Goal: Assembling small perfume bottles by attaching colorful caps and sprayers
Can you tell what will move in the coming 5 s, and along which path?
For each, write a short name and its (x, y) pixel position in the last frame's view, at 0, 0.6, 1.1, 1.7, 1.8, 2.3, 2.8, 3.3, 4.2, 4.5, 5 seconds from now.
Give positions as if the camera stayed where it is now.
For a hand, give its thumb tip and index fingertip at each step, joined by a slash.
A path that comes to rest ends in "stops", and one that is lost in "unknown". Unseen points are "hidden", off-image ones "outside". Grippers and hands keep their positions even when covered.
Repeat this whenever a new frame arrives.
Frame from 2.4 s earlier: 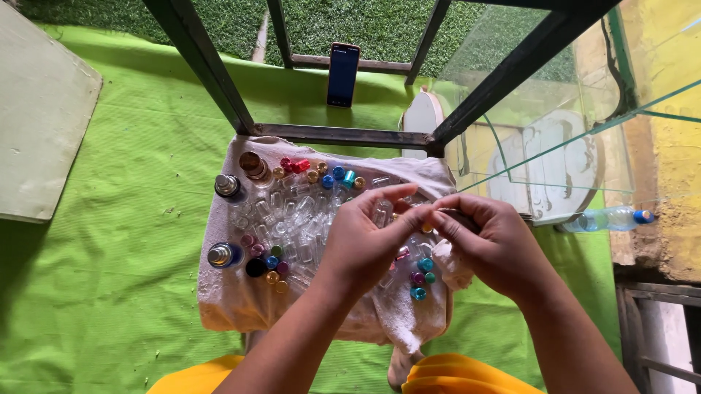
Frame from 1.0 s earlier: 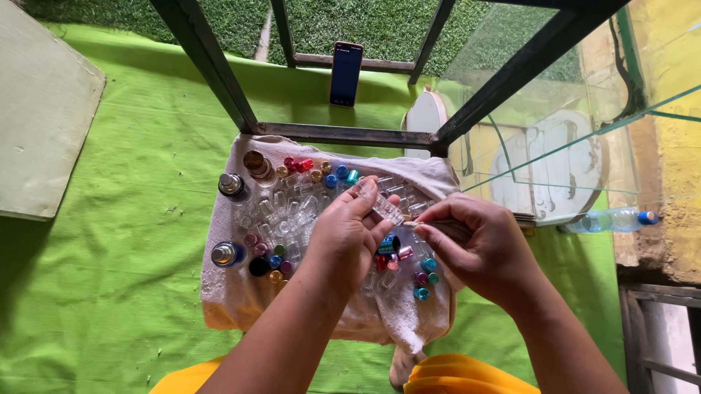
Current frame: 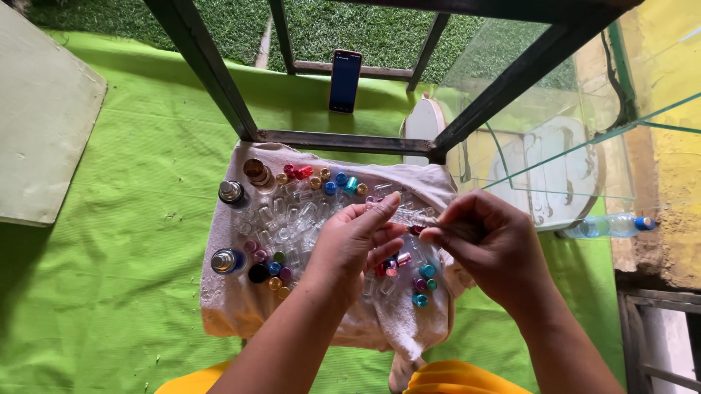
clear patterned glass vial: (407, 217) (410, 222) (407, 218) (411, 222) (410, 226) (413, 229) (416, 218) (414, 226) (435, 229) (422, 223) (406, 217)
left hand: (397, 194)/(383, 210) (403, 194)/(389, 223) (410, 218)/(402, 206) (407, 195)/(402, 225) (402, 195)/(398, 241) (396, 205)/(402, 249) (408, 233)/(411, 221) (401, 197)/(397, 250) (452, 238)/(447, 214) (454, 257)/(460, 241) (427, 236)/(429, 224)
right hand: (428, 234)/(437, 221) (432, 241)/(440, 234) (441, 228)/(445, 223) (443, 221)/(443, 219) (439, 221)/(439, 219) (440, 224)/(440, 220) (448, 211)/(448, 217) (449, 215)/(450, 215) (451, 219)/(448, 223) (453, 213)/(450, 219) (453, 207)/(448, 212)

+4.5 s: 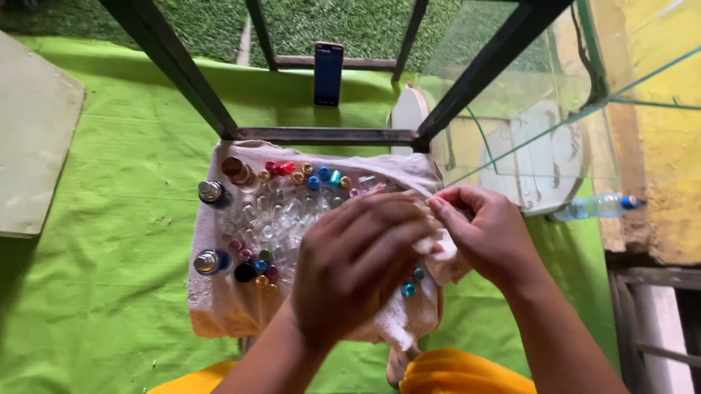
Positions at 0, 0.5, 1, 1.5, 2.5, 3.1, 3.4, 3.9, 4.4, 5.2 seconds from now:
clear patterned glass vial: (395, 216) (383, 210) (375, 206) (383, 211) (328, 224) (335, 237) hidden hidden hidden hidden
gold metal cap: hidden hidden hidden hidden hidden hidden (414, 217) (391, 220) (386, 213) (381, 223)
small whitish wiping cloth: (444, 252) (439, 247) (427, 221) (433, 223) (445, 249) (435, 236) (453, 253) (439, 242) (425, 227) (419, 228)
left hand: (422, 248)/(429, 232) (398, 229)/(400, 216) (348, 182)/(356, 201) (358, 186)/(362, 208) (323, 188)/(326, 193) (330, 185)/(336, 192) (395, 230)/(388, 211) (398, 232)/(404, 219) (391, 214)/(392, 210) (375, 200)/(378, 245)
right hand: (432, 204)/(431, 210) (432, 198)/(429, 203) (402, 231)/(397, 210) (412, 224)/(405, 209) (426, 244)/(421, 236) (423, 241)/(420, 231) (426, 224)/(430, 217) (440, 224)/(426, 213) (399, 219)/(395, 204) (398, 236)/(387, 224)

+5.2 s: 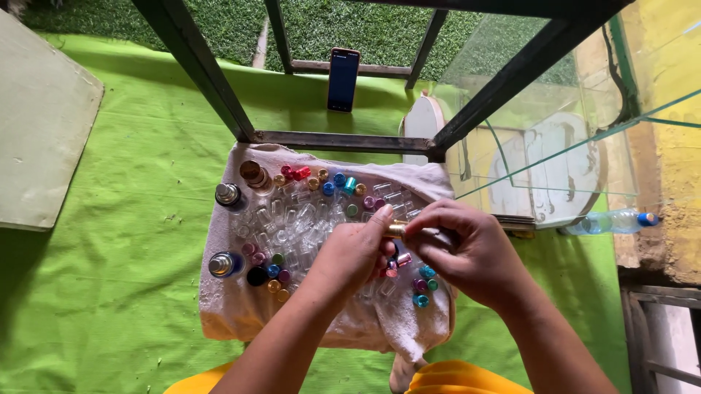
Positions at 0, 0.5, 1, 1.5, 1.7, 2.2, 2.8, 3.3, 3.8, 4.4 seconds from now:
gold metal cap: (395, 229) (395, 232) (399, 222) (405, 232) (401, 235) (406, 230) (384, 208) (396, 219) (396, 223) (400, 227)
small whitish wiping cloth: (436, 236) (428, 236) (447, 261) (438, 235) (441, 239) (444, 259) (426, 229) (428, 224) (432, 226) (434, 229)
left hand: (390, 206)/(391, 252) (391, 212)/(392, 258) (406, 236)/(408, 213) (405, 217)/(406, 249) (402, 220)/(408, 263) (415, 243)/(414, 225) (409, 215)/(407, 206) (395, 203)/(404, 204) (399, 204)/(405, 236) (400, 217)/(403, 228)
right hand: (413, 244)/(403, 231) (411, 238)/(399, 236) (418, 226)/(406, 227) (415, 233)/(419, 218) (412, 239)/(415, 225) (419, 228)/(428, 216) (406, 237)/(401, 219) (410, 222)/(403, 218) (412, 227)/(407, 220) (414, 234)/(405, 225)

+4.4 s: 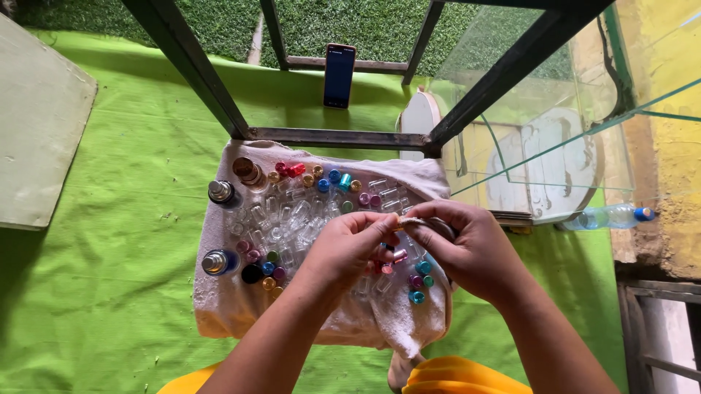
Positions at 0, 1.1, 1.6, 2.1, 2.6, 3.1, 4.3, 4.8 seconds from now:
clear patterned glass vial: hidden hidden hidden hidden hidden hidden (362, 220) (385, 203)
left hand: (395, 214)/(398, 225) (382, 201)/(392, 247) (385, 201)/(398, 239) (408, 219)/(404, 211) (390, 208)/(402, 240) (394, 205)/(397, 248) (357, 206)/(362, 185) (364, 192)/(359, 179)
right hand: (409, 230)/(400, 222) (406, 232)/(392, 222) (404, 231)/(399, 221) (410, 212)/(404, 211) (404, 236)/(394, 226) (409, 234)/(399, 227) (400, 225)/(402, 220) (407, 224)/(410, 208)

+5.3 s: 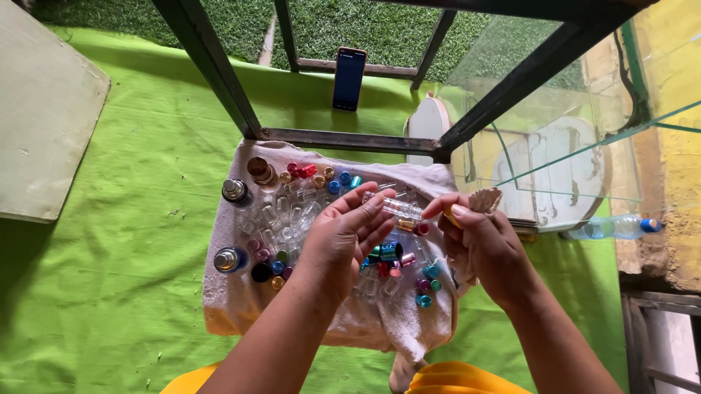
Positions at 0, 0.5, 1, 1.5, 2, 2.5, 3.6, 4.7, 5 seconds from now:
clear patterned glass vial: (394, 207) (404, 211) (408, 213) (403, 208) (404, 207) (411, 216) (420, 216) outside outside
gold metal cap: (451, 217) (437, 218) (440, 219) (438, 207) (434, 209) (442, 217) (447, 216) outside outside
small whitish wiping cloth: (478, 208) (468, 218) (473, 221) (475, 214) (477, 215) (472, 213) (484, 216) (440, 214) (447, 213)
left hand: (381, 196)/(377, 187) (387, 200)/(381, 189) (403, 207)/(392, 192) (397, 205)/(389, 192) (391, 201)/(384, 188) (418, 222)/(411, 199) (416, 223)/(412, 203) outside outside
right hand: (454, 208)/(425, 211) (421, 232)/(429, 206) (423, 231)/(431, 204) (426, 225)/(433, 192) (429, 217)/(433, 210) (444, 193)/(451, 241) (456, 207)/(450, 239) (472, 189)/(462, 198) (489, 178)/(477, 188)

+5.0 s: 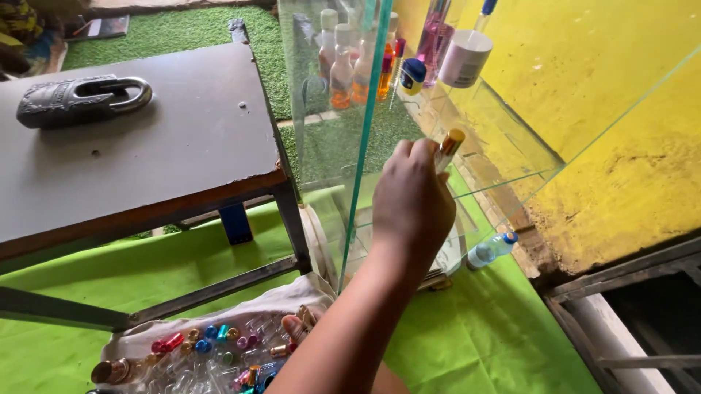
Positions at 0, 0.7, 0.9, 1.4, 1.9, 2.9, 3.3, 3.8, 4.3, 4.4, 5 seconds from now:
clear patterned glass vial: (441, 161) (417, 120) (417, 119) (419, 122) hidden hidden hidden hidden hidden hidden hidden
gold metal cap: (452, 141) (424, 103) (423, 102) (425, 108) (425, 108) hidden hidden hidden hidden hidden hidden
small whitish wiping cloth: (307, 317) (286, 298) (290, 300) (299, 303) (317, 331) (285, 378) (275, 366) (262, 367) (260, 363) (262, 361) (304, 372)
small clear glass vial: hidden hidden hidden hidden hidden hidden (233, 359) (240, 364) (247, 369) (256, 365) (250, 374)
left hand: (440, 179)/(432, 158) (417, 137)/(407, 120) (418, 136)/(408, 120) (442, 154)/(396, 110) outside (244, 371)/(219, 383) (236, 378)/(225, 386) outside (255, 364)/(268, 356) (261, 362)/(278, 358) (260, 384)/(252, 346)
right hand: (329, 272)/(328, 281) (387, 277)/(387, 286) (341, 273)/(344, 284) (315, 291)/(321, 303) (288, 332)/(307, 355) (296, 376)/(280, 376) (278, 374)/(274, 364) (256, 371)/(247, 369) (264, 361)/(250, 354) (259, 358)/(252, 358) (284, 333)/(299, 370)

